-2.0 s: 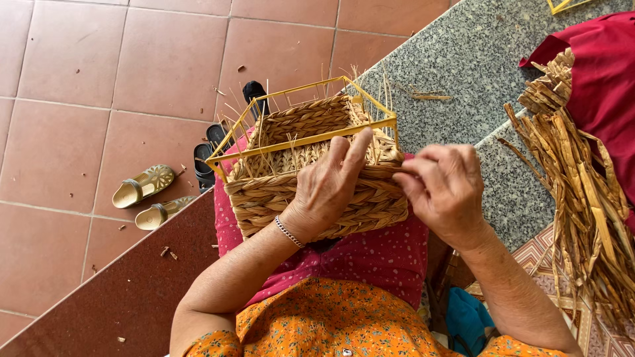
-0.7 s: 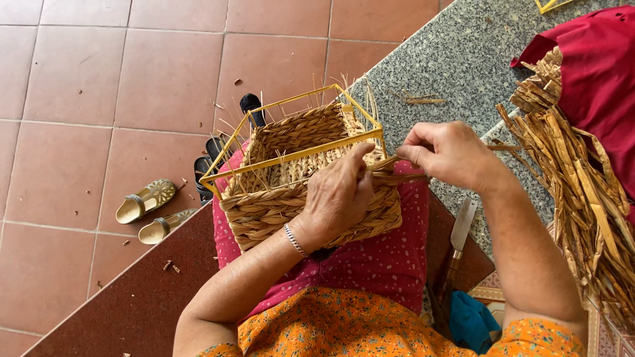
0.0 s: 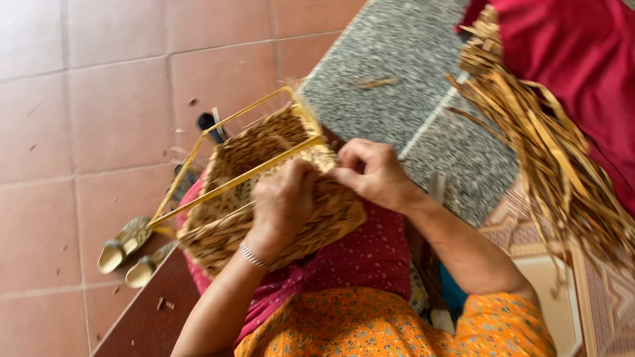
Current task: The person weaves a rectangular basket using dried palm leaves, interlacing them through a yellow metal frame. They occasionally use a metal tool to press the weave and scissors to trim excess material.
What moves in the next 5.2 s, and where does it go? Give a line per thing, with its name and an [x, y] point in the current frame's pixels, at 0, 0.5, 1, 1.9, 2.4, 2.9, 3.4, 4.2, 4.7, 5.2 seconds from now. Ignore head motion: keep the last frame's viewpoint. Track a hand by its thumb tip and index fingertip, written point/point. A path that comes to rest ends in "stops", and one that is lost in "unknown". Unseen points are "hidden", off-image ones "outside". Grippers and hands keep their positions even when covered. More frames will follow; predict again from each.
woven basket with yellow metal frame: [266, 190] [274, 190] [277, 173] [263, 174] [274, 161] [272, 161] [271, 150] [267, 155] [266, 158] [264, 161]
thick pale dried leaf strand: hidden hidden [519, 138] [480, 144] [467, 177] stops
left hand: [316, 171]/[307, 170] [312, 190]/[307, 182] [307, 189]/[305, 183] [311, 179]/[313, 171] [304, 185]/[305, 174] [303, 183]/[302, 172] [320, 174]/[327, 157] [324, 152]/[322, 142] [332, 155]/[338, 124] [329, 150]/[315, 121]
right hand: [330, 171]/[345, 171] [383, 136]/[380, 139] [480, 102]/[488, 98] [416, 125]/[424, 125] [460, 108]/[460, 109] [462, 111]/[464, 111] [372, 154]/[377, 149] [342, 147]/[350, 137] [374, 175]/[372, 159] [359, 118]/[363, 115]

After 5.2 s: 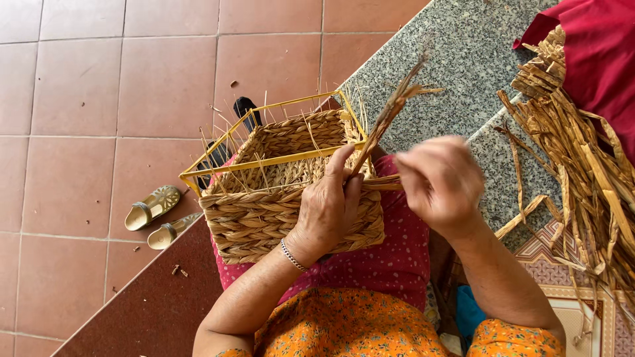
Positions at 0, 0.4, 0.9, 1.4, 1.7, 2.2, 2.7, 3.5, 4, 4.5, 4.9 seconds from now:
woven basket with yellow metal frame: [290, 183] [288, 189] [291, 181] [308, 173] [301, 177] [294, 179] [298, 182] [291, 185] stops
left hand: [356, 178]/[347, 149] [357, 193]/[357, 168] [348, 208]/[344, 187] [305, 211]/[307, 200] [299, 212]/[301, 202] [379, 217]/[385, 198] [363, 218]/[369, 212] [361, 237]/[379, 217] [361, 178]/[352, 165] [362, 170]/[355, 169] [360, 179]/[356, 171]
right hand: [394, 155]/[399, 153] [380, 158]/[391, 151] [394, 158]/[407, 149] [429, 136]/[414, 148] [470, 138]/[451, 147] [375, 250]/[383, 242] [394, 181]/[387, 173] [376, 162]/[380, 148] [372, 162]/[362, 166] [370, 170]/[372, 159] [365, 168]/[371, 156]

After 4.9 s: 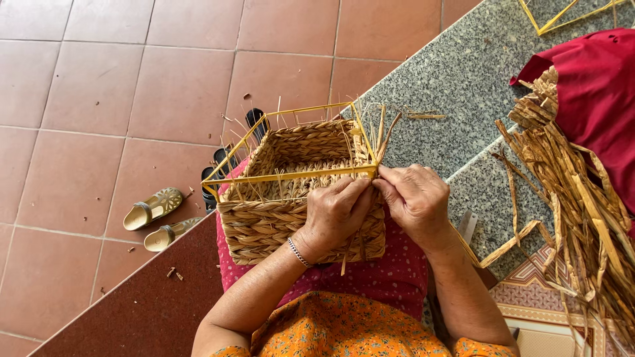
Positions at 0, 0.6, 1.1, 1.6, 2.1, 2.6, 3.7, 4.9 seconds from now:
woven basket with yellow metal frame: [301, 188] [292, 211] [300, 190] [314, 192] [290, 187] [310, 168] [305, 175] [312, 172]
left hand: [370, 191]/[367, 183] [375, 211]/[376, 201] [371, 232]/[387, 204] [380, 206]/[380, 197] [358, 200]/[356, 190] [295, 219]/[298, 207] [371, 170]/[361, 170] [332, 193]/[336, 186]
right hand: [376, 181]/[383, 170] [379, 191]/[391, 191] [397, 176]/[406, 173] [402, 168]/[405, 165] [391, 209]/[388, 201] [390, 193]/[381, 174] [393, 166]/[387, 158] [375, 173]/[379, 167]

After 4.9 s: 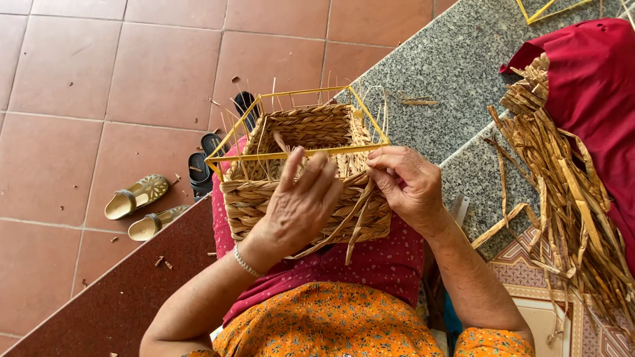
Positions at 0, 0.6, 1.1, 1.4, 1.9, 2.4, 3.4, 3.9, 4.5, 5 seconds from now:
woven basket with yellow metal frame: [306, 171] [323, 176] [282, 188] [296, 188] [317, 173] [317, 173] [317, 173] [317, 173] [317, 173] [302, 166]
long dark-tipped dried leaf strand: [521, 171] [521, 171] [504, 213] [513, 213] [496, 232] [424, 243] [268, 221] [279, 229] [271, 233] [258, 229]
left hand: [325, 191]/[330, 184] [305, 195]/[291, 203] [218, 211]/[208, 212] [228, 210]/[214, 201] [374, 234]/[378, 205] [351, 212]/[355, 210] [69, 217]/[86, 212] [66, 241]/[54, 233] [346, 215]/[346, 203] [348, 175]/[347, 162]
right hand: [370, 171]/[373, 164] [381, 179]/[384, 173] [472, 183]/[484, 173] [475, 178]/[476, 181] [428, 212]/[430, 200] [396, 239]/[395, 222] [413, 225]/[418, 212] [400, 222]/[402, 215] [379, 199]/[384, 191] [374, 170]/[381, 169]

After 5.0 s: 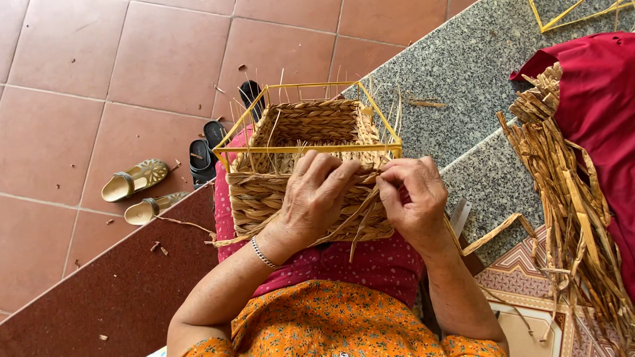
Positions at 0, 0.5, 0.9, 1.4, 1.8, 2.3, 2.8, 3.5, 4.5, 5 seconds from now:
woven basket with yellow metal frame: [313, 167] [310, 165] [313, 167] [311, 169] [312, 169] [314, 169] [314, 170] [314, 166] [296, 179] [308, 163]
long dark-tipped dried leaf strand: [263, 228] [269, 227] [269, 228] [265, 233] [231, 248] [265, 240] [324, 218] [320, 217] [285, 227] [309, 213]
left hand: [356, 178]/[355, 165] [365, 188]/[371, 171] [367, 199]/[377, 174] [342, 213]/[355, 201] [350, 176]/[351, 168] [355, 210]/[365, 188] [304, 182]/[312, 175] [303, 188]/[289, 193] [189, 255]/[192, 249] [231, 249]/[232, 240]
right hand: [381, 174]/[388, 173] [385, 193]/[387, 188] [383, 170]/[392, 165] [378, 179]/[367, 162] [375, 175]/[375, 167] [365, 178]/[363, 169] [361, 181]/[362, 172] [361, 170]/[368, 170] [363, 172]/[361, 169] [383, 166]/[382, 157]

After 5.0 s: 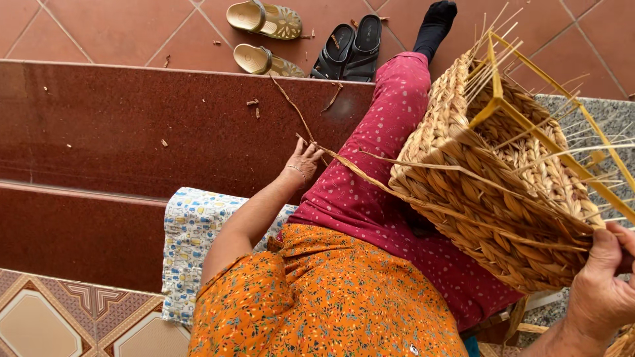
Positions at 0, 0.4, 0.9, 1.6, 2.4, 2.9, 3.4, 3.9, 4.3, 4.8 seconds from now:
woven basket with yellow metal frame: [501, 174] [498, 179] [494, 184] [554, 218] stops
long dark-tipped dried leaf strand: [437, 208] [437, 208] [430, 210] [418, 222] stops
short dried leaf piece: [311, 151] [277, 143] [264, 125] [433, 262] [538, 295] [575, 313] [568, 313] [574, 299] [594, 334] outside
left hand: [311, 166]/[314, 159] [284, 142]/[285, 143] [292, 150]/[292, 145] [376, 241]/[392, 247] [520, 289]/[524, 283] [546, 307]/[568, 307] [543, 301]/[561, 299] [542, 294]/[552, 291] [561, 323]/[576, 319] [561, 350]/[570, 334]
right hand: [597, 248]/[602, 238] [592, 249]/[599, 240] [593, 253]/[603, 246] [489, 291]/[481, 234] [584, 328]/[580, 308] [496, 347]/[495, 344] [476, 338]/[480, 341] outside outside outside

